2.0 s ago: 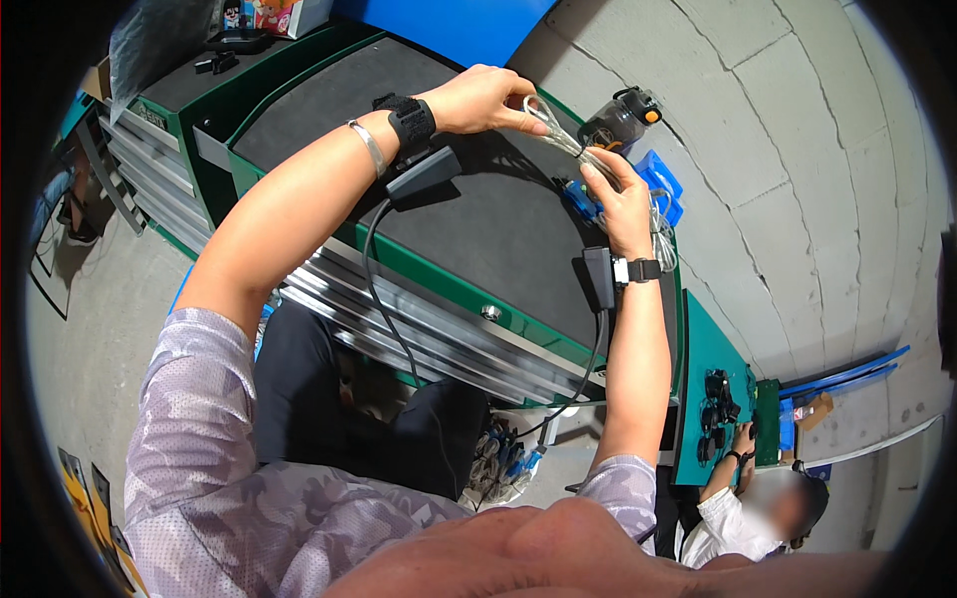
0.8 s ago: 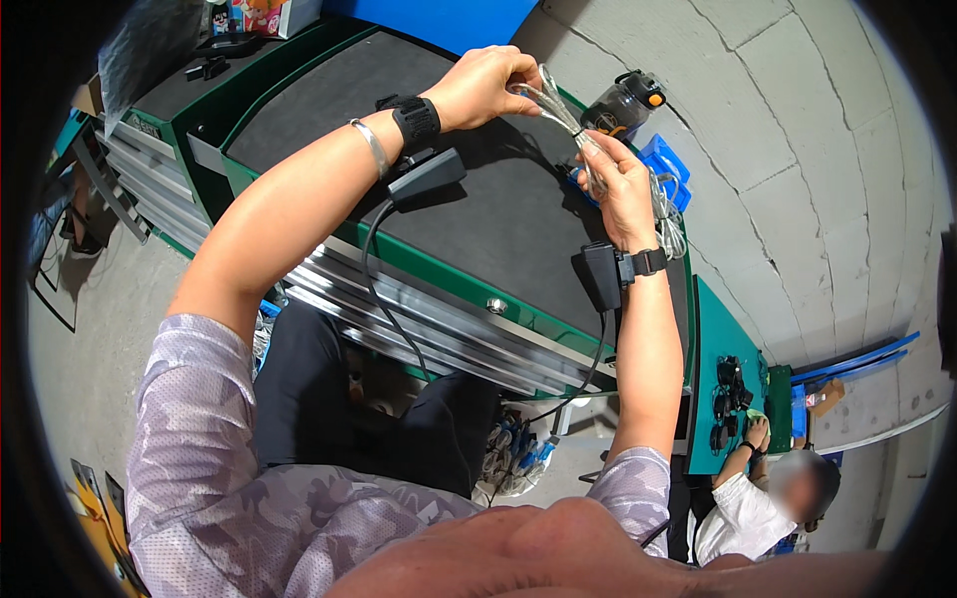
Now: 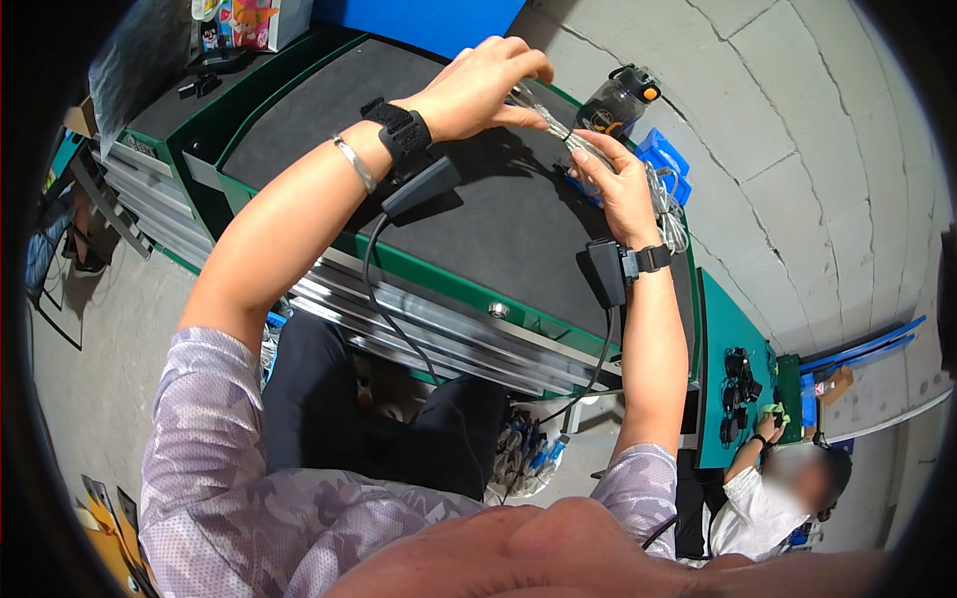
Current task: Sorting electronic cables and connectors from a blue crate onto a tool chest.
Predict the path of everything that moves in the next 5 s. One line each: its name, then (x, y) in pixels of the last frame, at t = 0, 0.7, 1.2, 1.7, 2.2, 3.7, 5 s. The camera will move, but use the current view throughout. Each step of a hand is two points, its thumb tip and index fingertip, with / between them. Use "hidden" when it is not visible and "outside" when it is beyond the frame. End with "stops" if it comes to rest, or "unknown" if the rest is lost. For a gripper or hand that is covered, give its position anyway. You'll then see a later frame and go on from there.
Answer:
coiled silver cable with blue connector: (568, 136) (579, 128) (572, 129) (570, 129) (567, 128) (571, 119) (599, 151)
left hand: (540, 120)/(544, 74) (544, 108)/(531, 69) (532, 115)/(533, 88) (532, 109)/(542, 92) (528, 111)/(538, 93) (531, 110)/(530, 89) (597, 153)/(564, 180)
right hand: (576, 151)/(572, 136) (584, 143)/(580, 129) (575, 144)/(577, 128) (577, 143)/(571, 132) (571, 143)/(577, 125) (625, 129)/(607, 137) (625, 141)/(603, 138)

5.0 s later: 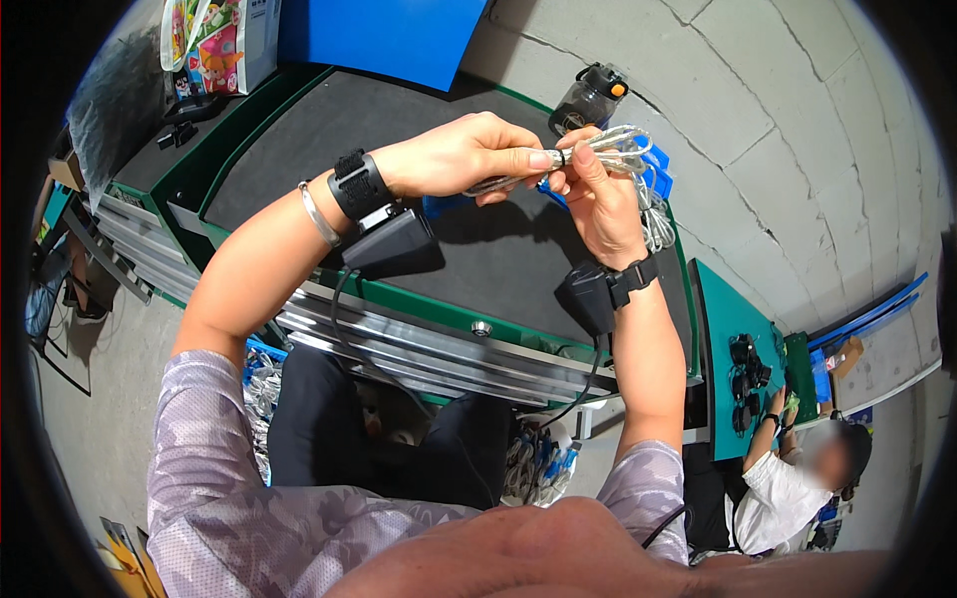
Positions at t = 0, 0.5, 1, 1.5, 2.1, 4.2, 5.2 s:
coiled silver cable with blue connector: (561, 157) (568, 154) (575, 144) (590, 124) (573, 131) (574, 137) (573, 140)
left hand: (557, 160)/(529, 192) (556, 160)/(557, 194) (544, 156)/(552, 180) (551, 155)/(566, 151) (535, 131)/(530, 163) (524, 187)/(521, 160) (537, 176)/(524, 177)
right hand: (586, 143)/(565, 143) (607, 140)/(567, 143) (622, 128)/(571, 132) (623, 130)/(582, 116) (582, 135)/(564, 121) (595, 130)/(573, 126) (590, 131)/(571, 139)

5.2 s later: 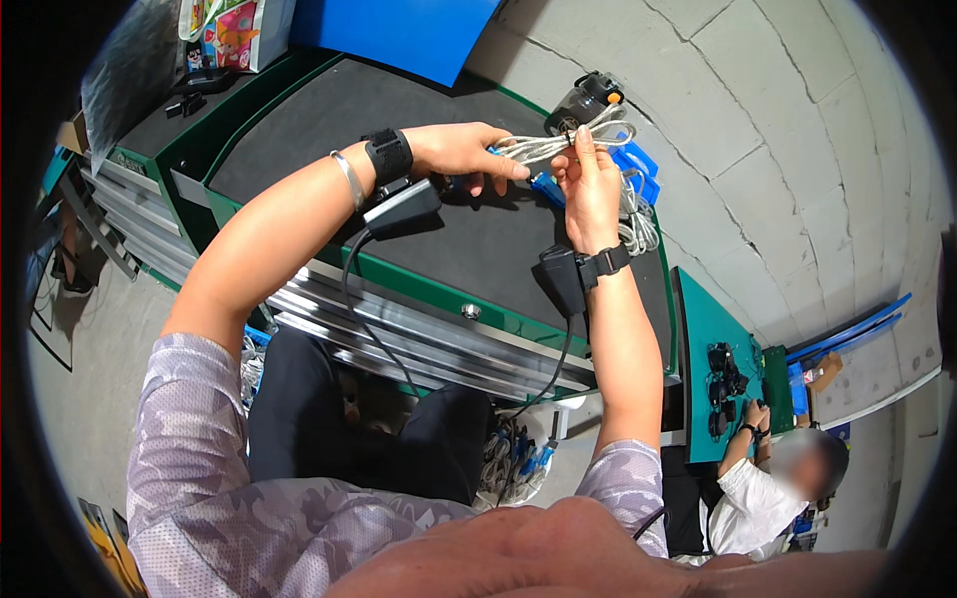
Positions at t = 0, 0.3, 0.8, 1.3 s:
coiled silver cable with blue connector: (568, 141) (563, 148) (592, 143) (472, 135)
left hand: (532, 171)/(519, 172) (505, 117)/(497, 146) (497, 107)/(492, 128) (498, 116)/(504, 127)
right hand: (585, 133)/(566, 140) (582, 137)/(565, 144) (609, 137)/(594, 139) (500, 177)/(498, 157)

